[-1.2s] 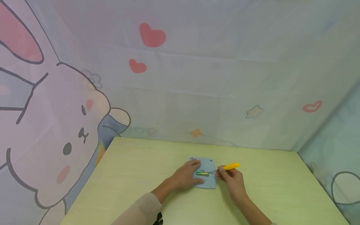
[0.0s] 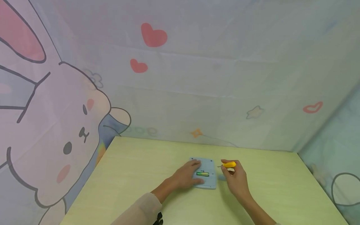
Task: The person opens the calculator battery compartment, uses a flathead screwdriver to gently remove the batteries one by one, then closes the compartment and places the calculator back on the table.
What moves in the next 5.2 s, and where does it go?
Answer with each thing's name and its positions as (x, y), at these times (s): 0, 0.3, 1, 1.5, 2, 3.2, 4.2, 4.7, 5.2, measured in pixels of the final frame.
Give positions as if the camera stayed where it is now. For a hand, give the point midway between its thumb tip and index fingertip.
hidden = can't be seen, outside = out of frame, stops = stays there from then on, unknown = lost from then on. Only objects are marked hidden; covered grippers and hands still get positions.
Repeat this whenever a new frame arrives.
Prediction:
yellow-handled screwdriver: (227, 165) (228, 165) (230, 165) (232, 163) (232, 163) (239, 165) (240, 168) (239, 170) (238, 172)
right hand: (219, 161) (220, 161) (224, 162) (226, 162) (227, 162) (232, 164) (234, 167) (233, 168) (233, 171)

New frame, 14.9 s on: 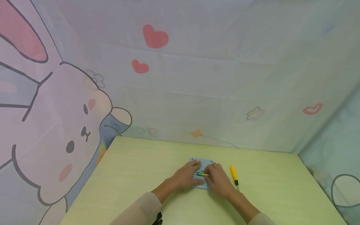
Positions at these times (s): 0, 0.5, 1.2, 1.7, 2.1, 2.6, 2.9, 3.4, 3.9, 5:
green battery: (203, 174) (203, 174) (204, 175) (208, 172) (212, 169) (215, 168) (217, 168) (220, 170) (223, 170) (226, 176)
right hand: (202, 172) (202, 172) (202, 172) (207, 170) (210, 166) (213, 163) (215, 163) (217, 163) (220, 164) (222, 168)

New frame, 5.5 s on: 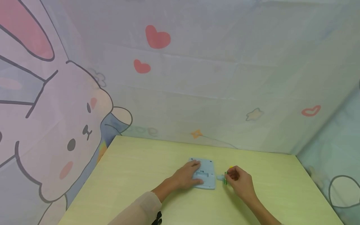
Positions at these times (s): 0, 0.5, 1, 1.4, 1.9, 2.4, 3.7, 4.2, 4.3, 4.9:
green battery: (226, 178) (226, 181) (225, 185) (225, 186) (226, 187) (226, 188) stops
right hand: (222, 171) (222, 173) (222, 176) stops

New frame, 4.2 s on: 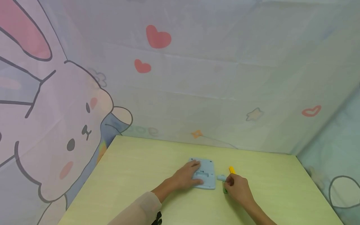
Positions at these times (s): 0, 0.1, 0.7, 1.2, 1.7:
right hand: (222, 179) (222, 179) (221, 177) (218, 175) (216, 175)

